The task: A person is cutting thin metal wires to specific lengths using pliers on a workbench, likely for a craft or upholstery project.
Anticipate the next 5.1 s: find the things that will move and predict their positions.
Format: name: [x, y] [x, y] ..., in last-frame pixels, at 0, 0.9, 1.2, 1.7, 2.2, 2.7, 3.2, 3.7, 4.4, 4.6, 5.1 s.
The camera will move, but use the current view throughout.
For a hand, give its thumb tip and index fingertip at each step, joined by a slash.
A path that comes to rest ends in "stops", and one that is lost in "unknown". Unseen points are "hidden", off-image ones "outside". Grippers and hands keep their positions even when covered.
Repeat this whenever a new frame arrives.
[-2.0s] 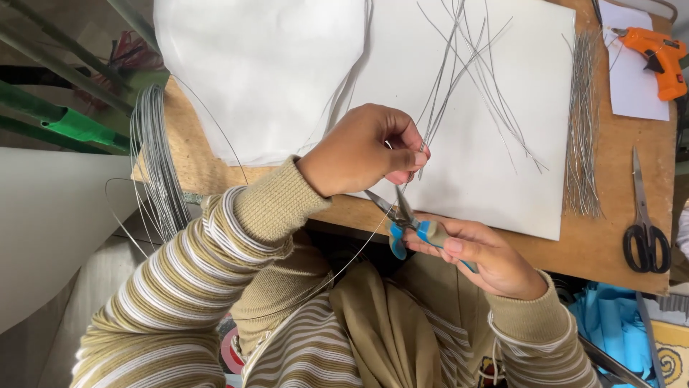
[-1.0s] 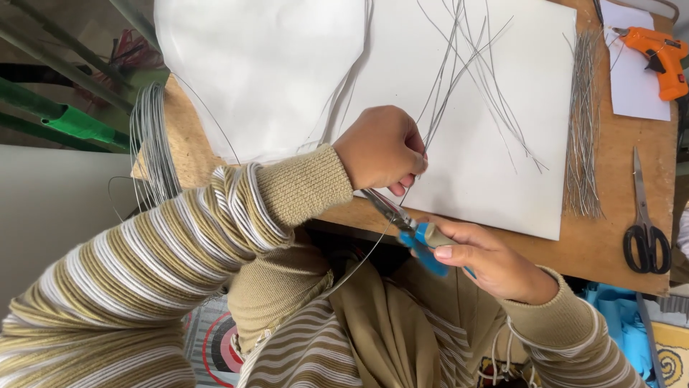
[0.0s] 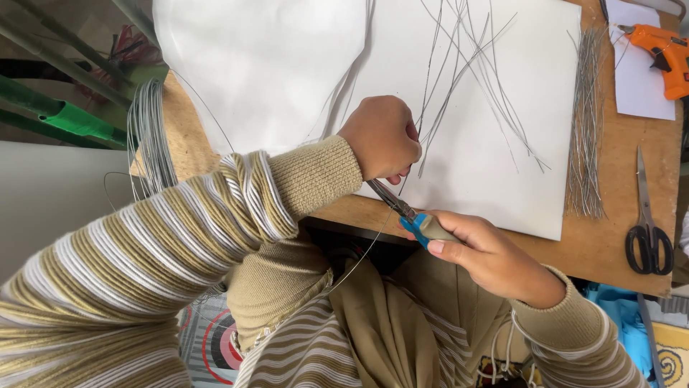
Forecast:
blue-handled needle-nose pliers: [413, 219] [419, 196] [425, 190] [432, 183] [422, 198] [423, 200] [436, 190] [479, 169] [492, 167] stops
pair of thin wire lengths: [424, 97] [442, 91] [438, 87] [406, 83] [406, 80] [409, 84] [377, 65] [363, 71] [344, 78] [354, 78] [362, 175]
long wire strand of the coil: [362, 259] [363, 243] [362, 240] [377, 248] [382, 258] [379, 258] hidden hidden hidden hidden [362, 275]
left hand: [410, 154]/[413, 153] [427, 126]/[427, 130] [427, 120]/[425, 122] [418, 106]/[416, 111] [424, 125]/[419, 125] [416, 127]/[412, 129] [402, 94]/[405, 95] [384, 102]/[380, 103] [363, 99]/[357, 103] [371, 109]/[362, 109] [351, 206]/[354, 208]
right hand: [428, 240]/[399, 225] [409, 219]/[412, 208] [413, 207]/[423, 193] [417, 206]/[419, 200] [417, 231]/[400, 222] [415, 224]/[418, 208] [437, 232]/[399, 195] [466, 185]/[499, 152] [333, 264]/[324, 237] [306, 263]/[299, 256] [390, 241]/[390, 230]

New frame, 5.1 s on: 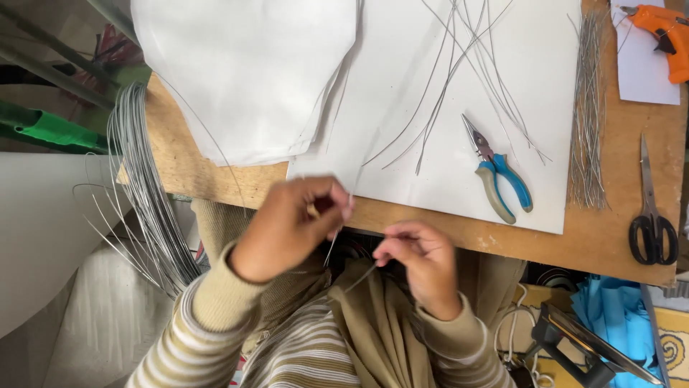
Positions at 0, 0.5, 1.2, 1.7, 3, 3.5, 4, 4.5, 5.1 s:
pair of thin wire lengths: [355, 178] [360, 112] [395, 179] [481, 81] [513, 60] hidden hidden hidden hidden
long wire strand of the coil: [361, 278] [387, 259] [398, 253] [401, 251] [418, 242] [416, 247] stops
left hand: [345, 211]/[349, 213] [350, 173]/[346, 175] [410, 171]/[410, 177] [476, 112]/[472, 119] [507, 84]/[506, 82] [446, 73]/[449, 74] [432, 75]/[426, 85] [419, 77]/[414, 82] [452, 76]/[451, 66]
right hand: [388, 242]/[387, 231] [418, 234]/[423, 227] [417, 230]/[419, 228] [415, 231]/[417, 230] [419, 236]/[420, 236] stops

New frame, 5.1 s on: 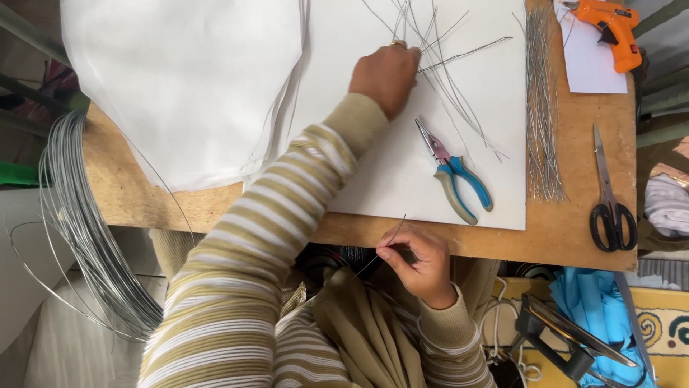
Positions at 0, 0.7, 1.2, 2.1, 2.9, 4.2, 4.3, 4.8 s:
single thin wire length: hidden hidden hidden hidden [356, 139] [320, 102] [299, 121] [297, 61]
long wire strand of the coil: [376, 259] [375, 254] [374, 255] [373, 255] [361, 248] [359, 249] [364, 250] [372, 252]
left hand: [408, 79]/[406, 70] [402, 72]/[410, 77] [405, 79]/[415, 81] [394, 80]/[396, 84] [379, 179]/[379, 179] [343, 173]/[345, 175] [315, 158]/[319, 157] [350, 93]/[336, 88]
right hand: [379, 246]/[383, 248] [378, 248]/[382, 248] [377, 247]/[381, 248] [376, 247]/[382, 248] [395, 166]/[393, 163] [396, 168]/[393, 166] [414, 167]/[412, 165] [432, 161]/[435, 170]

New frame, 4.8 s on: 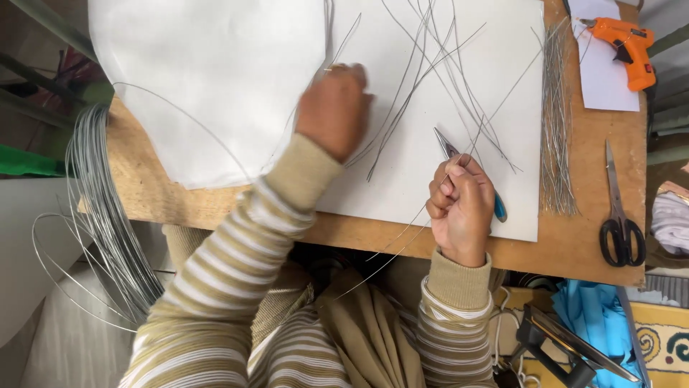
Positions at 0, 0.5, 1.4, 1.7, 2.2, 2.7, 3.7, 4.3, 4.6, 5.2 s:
bunch of cut metal wires: [454, 81] [454, 81] [455, 80] [440, 68] [440, 48] [417, 70] [414, 77] [398, 59] [397, 55] [403, 58]
long wire strand of the coil: [393, 259] [402, 250] [300, 248] stops
left hand: [370, 99]/[357, 93] [421, 153]/[422, 177] [387, 99]/[379, 103] [381, 94]/[377, 97] [387, 94]/[381, 96] [426, 56]/[423, 59] [424, 61]/[420, 65] [410, 52]/[418, 62] [406, 54]/[412, 66] [413, 53]/[428, 61]
right hand: [452, 171]/[455, 180] [453, 148]/[451, 147] [481, 135]/[481, 123] [455, 106]/[462, 99] [470, 87]/[469, 94] [423, 88]/[419, 88] [419, 89]/[419, 93] [523, 38]/[500, 33] [651, 38]/[639, 45] [573, 60]/[556, 43]

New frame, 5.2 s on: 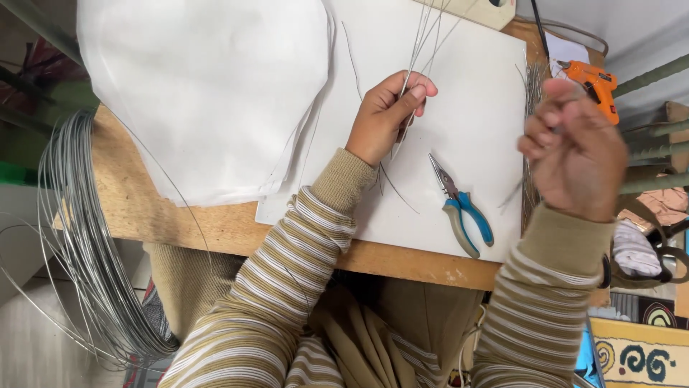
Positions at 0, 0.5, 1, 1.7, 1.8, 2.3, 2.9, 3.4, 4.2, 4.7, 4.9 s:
bunch of cut metal wires: [407, 88] [440, 100] [443, 100] [448, 101] [444, 103] [452, 103] [453, 103] [495, 87] [536, 77] [401, 89] [392, 112]
left hand: [420, 86]/[432, 95] [427, 92]/[436, 93] [428, 94]/[437, 97] [440, 103]/[445, 99] [443, 109]/[448, 109] [431, 95]/[444, 106] [431, 95]/[444, 113] [456, 128]/[462, 89] [411, 86]/[420, 72] [371, 57]/[409, 27] [348, 52]/[382, 49]
right hand: [566, 107]/[551, 90] [487, 104]/[480, 84] [483, 97]/[476, 76] [492, 92]/[483, 86] [474, 87]/[464, 82] [488, 72]/[475, 70] [471, 63]/[448, 60] [547, 45]/[506, 70] [549, 62]/[521, 88] [406, 103]/[421, 134] [398, 121]/[416, 151]

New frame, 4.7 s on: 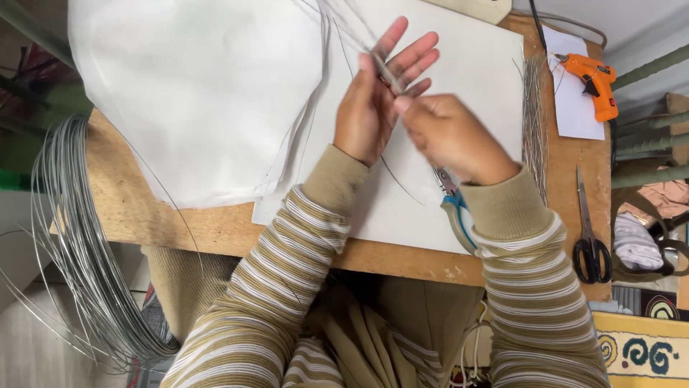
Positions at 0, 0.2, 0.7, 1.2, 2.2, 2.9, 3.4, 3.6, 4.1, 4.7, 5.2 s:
bunch of cut metal wires: [395, 86] [386, 110] [371, 129] [375, 126] [565, 140] [543, 138] [536, 141] stops
single thin wire length: [357, 97] [357, 97] [357, 97] [357, 97] [357, 97] [357, 97] [357, 97] [357, 97] [357, 97] [357, 97] [393, 129]
long wire strand of the coil: [292, 286] [292, 286] [292, 286] hidden hidden hidden hidden hidden [286, 316] [351, 239] [320, 181]
left hand: [364, 54]/[403, 23] [341, 49]/[376, 45] [332, 49]/[347, 81] [324, 52]/[344, 81] [325, 55]/[351, 49] [331, 64]/[351, 58] [318, 61]/[342, 55] [318, 59]/[341, 53] [338, 57]/[361, 56] [352, 231]/[368, 219] [325, 193]/[346, 180]
right hand: [401, 100]/[417, 131] [393, 118]/[412, 148] [410, 202]/[388, 193] [449, 231]/[420, 232] [568, 168]/[552, 160] [556, 175]/[558, 161] [520, 176]/[531, 158] [395, 212]/[392, 195] [280, 326]/[282, 321] [359, 223]/[365, 217] [392, 211]/[396, 209]

